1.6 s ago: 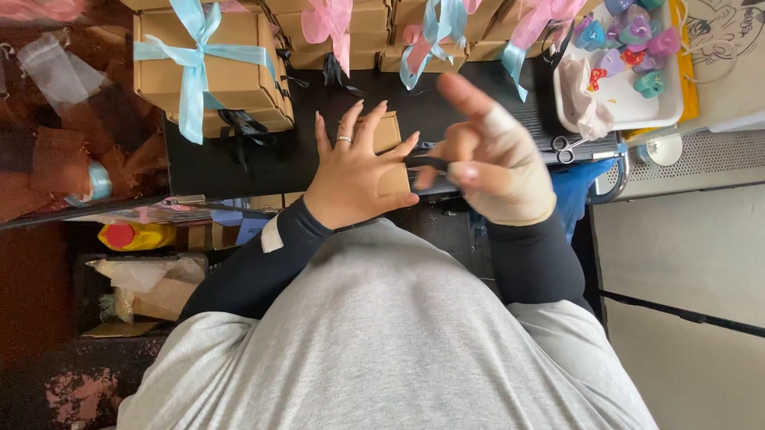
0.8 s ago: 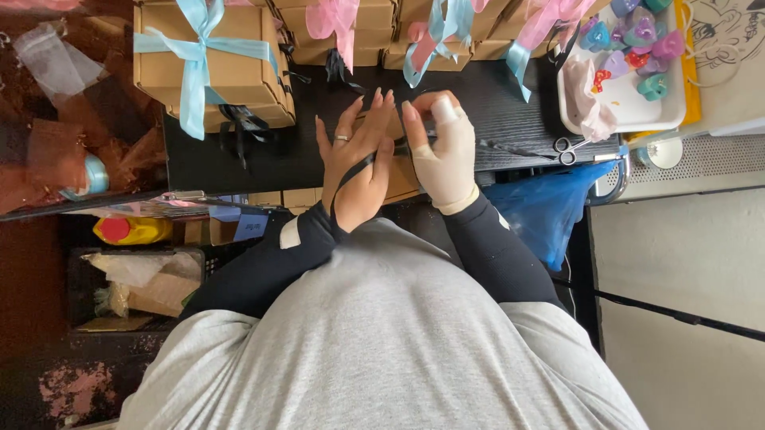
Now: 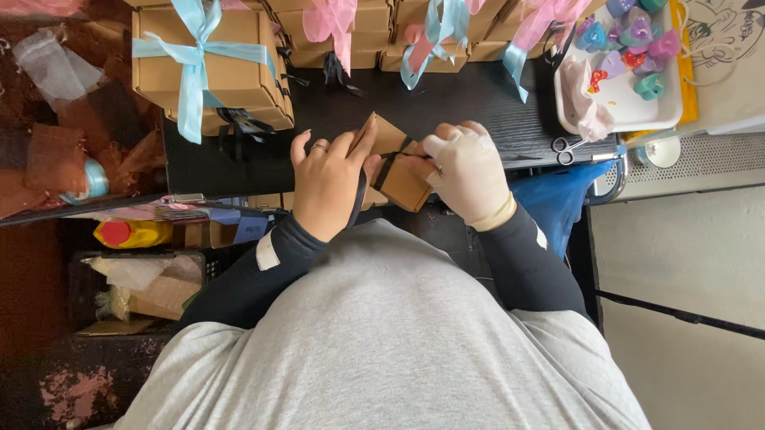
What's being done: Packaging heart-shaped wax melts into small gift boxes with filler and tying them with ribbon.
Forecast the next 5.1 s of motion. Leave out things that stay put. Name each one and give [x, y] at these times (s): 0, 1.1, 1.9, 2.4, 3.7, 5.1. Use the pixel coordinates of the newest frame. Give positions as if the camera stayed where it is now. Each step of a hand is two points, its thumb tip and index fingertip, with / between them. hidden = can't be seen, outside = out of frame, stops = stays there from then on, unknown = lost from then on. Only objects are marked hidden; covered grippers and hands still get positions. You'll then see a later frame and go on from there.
small closed cardboard gift box: [397, 164] [413, 173] [474, 109] [420, 150] [397, 148] [401, 148]
thin black ribbon: [396, 155] [405, 178] [440, 112] [433, 164] [391, 144] [396, 137]
left hand: [363, 158]/[372, 121] [359, 154]/[361, 119] [406, 203]/[413, 211] [363, 178]/[381, 153] [376, 134]/[348, 105] [336, 95]/[337, 69]
right hand: [408, 160]/[424, 155] [456, 185]/[463, 219] [466, 158]/[432, 146] [480, 167]/[471, 193] [440, 131]/[435, 158] [453, 129]/[431, 155]

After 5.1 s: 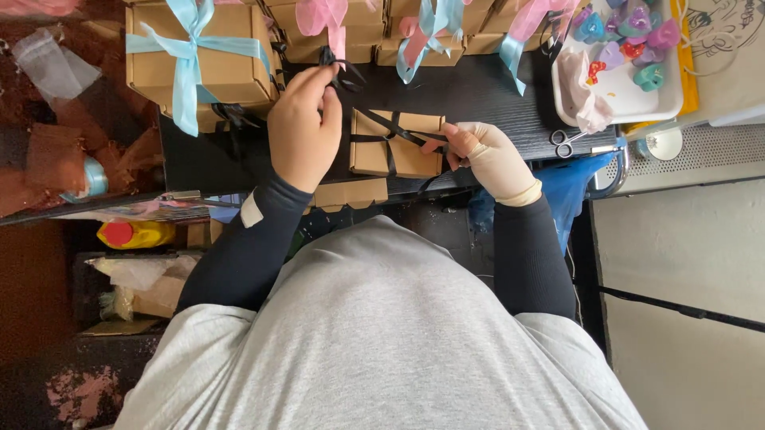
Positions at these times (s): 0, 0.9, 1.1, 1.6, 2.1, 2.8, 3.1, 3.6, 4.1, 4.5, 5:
thin black ribbon: [392, 133] [400, 137] [404, 135] [402, 129] [400, 129] [401, 142] [402, 133] [399, 130] [395, 140] [395, 153] [388, 154]
left hand: [331, 91]/[331, 64] [387, 144]/[386, 135] [390, 144]/[391, 132] [392, 135]/[397, 108] [395, 135]/[396, 95] [396, 141]/[397, 104] [418, 161]/[411, 107] [388, 164]/[381, 86] [368, 154]/[349, 163] [348, 150]/[332, 161] [358, 196]/[359, 192]
right hand: [449, 124]/[428, 150] [444, 128]/[425, 138] [438, 122]/[430, 142] [437, 128]/[455, 121] [399, 160]/[406, 144] [430, 198]/[434, 203] [463, 181]/[458, 177] [419, 170]/[446, 153] [421, 151]/[435, 158] [431, 150]/[427, 142] [426, 164]/[397, 147]

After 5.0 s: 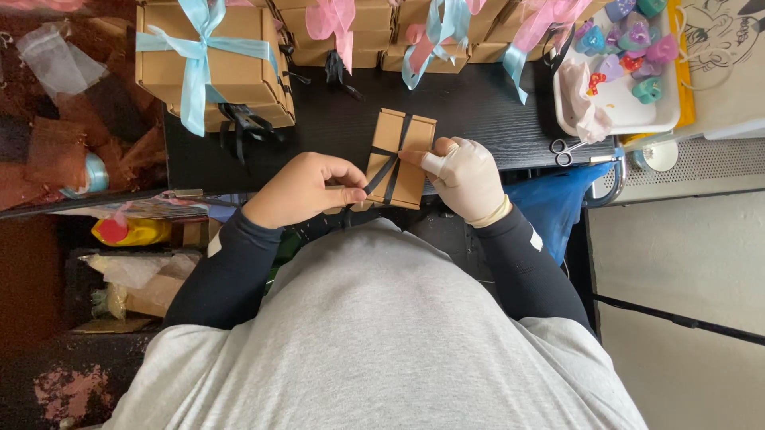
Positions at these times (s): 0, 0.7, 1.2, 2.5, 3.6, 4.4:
left hand: [365, 198]/[365, 194] [396, 153]/[403, 139] [398, 158]/[384, 151] [402, 156]/[408, 156] [386, 160]/[367, 131] [361, 171]/[342, 164]
right hand: [432, 167]/[404, 150] [426, 167]/[409, 155] [436, 151]/[418, 141] [432, 172]/[437, 174] [422, 162]/[438, 162] [452, 135]/[451, 142]

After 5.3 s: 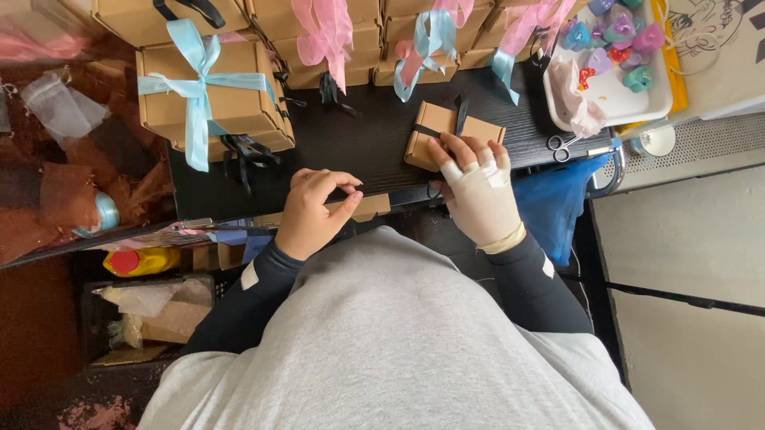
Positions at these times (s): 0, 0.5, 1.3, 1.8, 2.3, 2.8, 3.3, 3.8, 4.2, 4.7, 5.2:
small closed cardboard gift box: [454, 141] [506, 97] [513, 96] stops
thin black ribbon: [457, 129] [511, 92] [519, 93] stops
open empty cardboard box: [368, 207] [368, 207] [368, 207] [358, 211] [363, 208] [390, 222] [419, 235] [420, 201] [390, 129] [395, 125] [395, 125]
left hand: [358, 193]/[355, 186] [352, 189]/[350, 184] [344, 237]/[341, 220] [373, 233]/[358, 209] [368, 233]/[360, 211] [373, 216]/[379, 208] [390, 262]/[394, 232] [384, 200]/[399, 182] [356, 139]/[357, 109] [428, 240]/[434, 232] [449, 225]/[439, 211]
right hand: [449, 182]/[433, 140] [517, 134]/[500, 109] [471, 196]/[464, 183] [466, 214]/[464, 195] [466, 214]/[464, 194] [430, 259]/[419, 212] [464, 230]/[454, 218] [496, 219]/[522, 188] [535, 214]/[586, 214] [477, 208]/[467, 209] [487, 204]/[471, 205]

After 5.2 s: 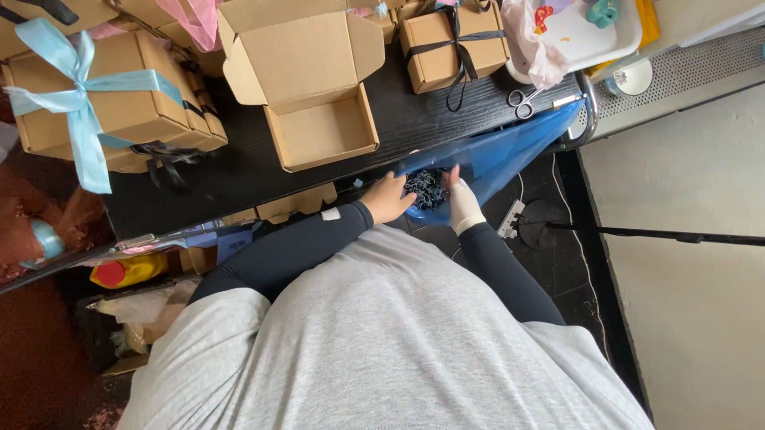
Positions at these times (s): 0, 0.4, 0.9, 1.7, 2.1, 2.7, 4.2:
clump of blue and white shredded paper filler: hidden hidden [430, 194] [424, 182] [436, 179] [436, 171] [532, 159]
blue plastic bag of filler: [484, 165] [487, 165] [485, 165] [484, 164] [486, 160] [486, 151] [464, 166]
left hand: [415, 197]/[404, 184] [414, 209]/[408, 197] [410, 207]/[413, 181] [412, 201]/[407, 182] [412, 195]/[405, 189] [425, 202]/[421, 179] [411, 197]/[418, 169]
right hand: [456, 168]/[442, 171] [435, 186]/[438, 175] [430, 192]/[446, 179] [450, 158]/[426, 154] [437, 180]/[436, 168] [437, 172]/[441, 155] [589, 147]/[542, 142]

